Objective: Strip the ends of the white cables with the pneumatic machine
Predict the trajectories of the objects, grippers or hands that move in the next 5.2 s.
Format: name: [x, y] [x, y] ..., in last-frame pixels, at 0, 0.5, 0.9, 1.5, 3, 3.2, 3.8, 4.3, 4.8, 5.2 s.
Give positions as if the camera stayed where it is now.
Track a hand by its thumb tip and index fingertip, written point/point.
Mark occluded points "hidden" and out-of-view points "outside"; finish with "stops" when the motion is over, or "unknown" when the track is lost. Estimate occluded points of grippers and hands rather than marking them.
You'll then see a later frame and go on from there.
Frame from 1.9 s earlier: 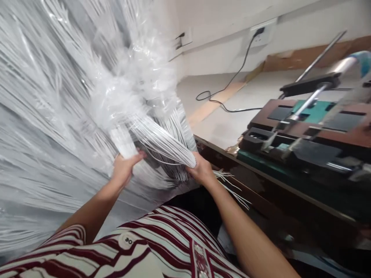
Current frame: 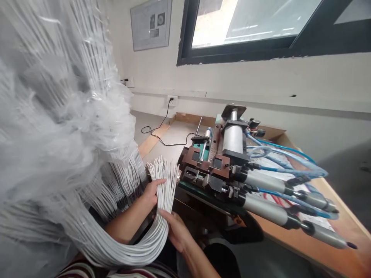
bundle of white cables: [162, 216] [164, 212] [168, 221] [178, 211] [175, 199] [173, 197] [174, 197] [173, 199] [174, 201] [173, 205]
small bunch of stripped white cables: hidden hidden hidden [199, 182] [201, 184] [210, 196] [209, 193] [211, 200] [209, 193] [213, 203]
left hand: [168, 178]/[170, 180] [167, 195]/[172, 195] [174, 210]/[181, 198] [190, 215]/[191, 203] [185, 200]/[186, 192] [184, 198]/[182, 192] [185, 198]/[184, 190] [185, 201]/[183, 194] [185, 202]/[184, 192] [185, 210]/[184, 200]
right hand: [159, 208]/[156, 210] [161, 227]/[162, 221] [163, 247]/[161, 234] [192, 213]/[186, 204] [191, 185]/[188, 195] [196, 189]/[191, 194] [197, 181]/[193, 187] [198, 189]/[194, 191] [197, 181]/[191, 186] [197, 190]/[191, 197]

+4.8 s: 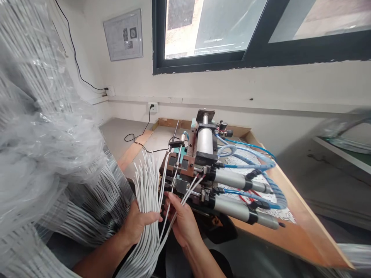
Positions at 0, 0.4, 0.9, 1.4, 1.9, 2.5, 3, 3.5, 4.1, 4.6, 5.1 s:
bundle of white cables: [150, 216] [148, 222] [147, 226] [148, 225] [146, 225] [144, 219] [145, 212] [144, 208] [149, 207] [149, 209] [150, 215]
small bunch of stripped white cables: [182, 203] [185, 213] [189, 215] [183, 207] [187, 226] [179, 243] [169, 226] [185, 221] [191, 198] [187, 195] [186, 207]
left hand: [160, 216]/[159, 205] [160, 224]/[160, 213] [157, 229]/[157, 220] [160, 230]/[160, 224] [155, 225]/[156, 219] [154, 210]/[154, 207] [155, 204]/[155, 203] [151, 193]/[151, 190] [156, 199]/[155, 193] [159, 204]/[155, 193] [160, 213]/[159, 204]
right hand: [170, 192]/[167, 197] [170, 202]/[166, 209] [173, 203]/[166, 206] [169, 199]/[163, 201] [169, 219]/[165, 220] [166, 254]/[162, 248] [164, 226]/[155, 224] [169, 213]/[164, 213] [174, 189]/[171, 191] [172, 188]/[168, 190] [173, 198]/[167, 198]

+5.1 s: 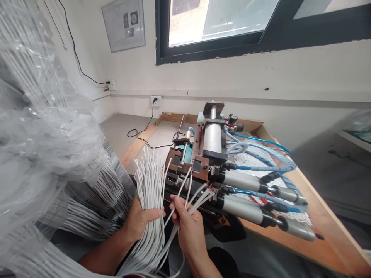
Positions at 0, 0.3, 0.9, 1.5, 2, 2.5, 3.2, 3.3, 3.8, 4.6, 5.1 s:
small bunch of stripped white cables: [191, 207] [193, 202] [183, 203] [196, 215] [195, 199] [188, 221] hidden hidden hidden hidden hidden
left hand: [163, 213]/[162, 204] [162, 210]/[159, 202] [168, 219]/[171, 202] [160, 213]/[158, 209] [160, 208]/[157, 200] [160, 211]/[156, 203] [166, 219]/[165, 204] [167, 219]/[166, 204] [165, 212]/[161, 202] [165, 214]/[160, 202] [167, 218]/[166, 198]
right hand: [177, 198]/[171, 197] [177, 194]/[171, 198] [166, 199]/[164, 203] [178, 206]/[176, 202] [176, 191]/[176, 198] [176, 221]/[174, 226] [173, 199]/[167, 198] [171, 201]/[167, 198] [179, 192]/[173, 194] [181, 193]/[175, 195] [173, 192]/[167, 196]

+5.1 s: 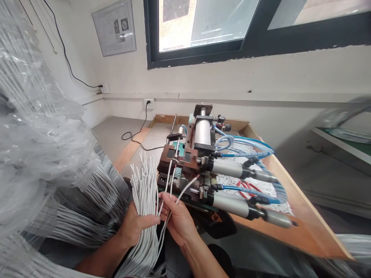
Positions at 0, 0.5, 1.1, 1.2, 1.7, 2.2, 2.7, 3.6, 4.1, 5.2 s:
bundle of white cables: [147, 219] [146, 220] [144, 220] [144, 220] [147, 219] [145, 220] [144, 217] [141, 219] [134, 218] [138, 246]
left hand: [160, 219]/[159, 199] [158, 220]/[155, 211] [156, 220]/[154, 212] [156, 219]/[154, 209] [158, 217]/[157, 205] [159, 220]/[158, 206] [155, 216]/[154, 212] [151, 208]/[153, 203] [146, 202]/[142, 202] [153, 233]/[150, 223]
right hand: [165, 192]/[159, 197] [168, 199]/[163, 203] [167, 200]/[165, 201] [169, 198]/[167, 200] [163, 196]/[159, 199] [162, 203]/[160, 206] [168, 211]/[167, 219] [164, 250]/[167, 266] [167, 261]/[171, 277] [181, 277]/outside

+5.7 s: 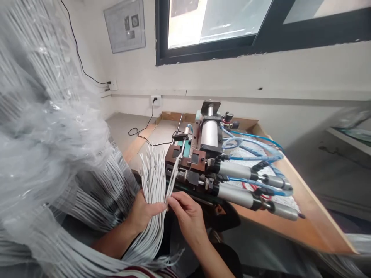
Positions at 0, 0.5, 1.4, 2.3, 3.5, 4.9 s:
bundle of white cables: [155, 207] [153, 195] [155, 192] [158, 198] [153, 199] [149, 211]
left hand: [167, 205]/[165, 199] [164, 192]/[161, 187] [166, 189]/[162, 184] [169, 200]/[169, 185] [164, 199]/[163, 194] [163, 208]/[161, 201]
right hand: [170, 199]/[165, 200] [175, 190]/[173, 197] [175, 184]/[173, 187] [171, 183]/[167, 184] [174, 188]/[171, 193] [157, 230]/[156, 239]

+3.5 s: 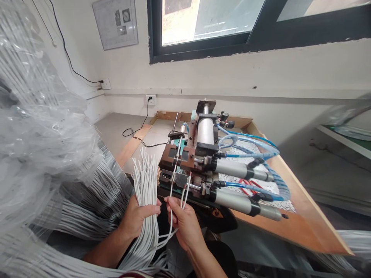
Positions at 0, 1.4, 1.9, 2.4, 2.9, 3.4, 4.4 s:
bundle of white cables: [147, 210] [143, 224] [139, 219] [151, 213] [150, 215] [145, 204] [150, 205]
left hand: [159, 209]/[158, 204] [158, 219]/[156, 212] [149, 202]/[146, 197] [159, 198]/[159, 196] [161, 208]/[159, 200] [155, 198]/[152, 194] [160, 196]/[157, 188]
right hand: [170, 197]/[166, 201] [152, 245]/[151, 255] [185, 247]/[183, 253] unknown

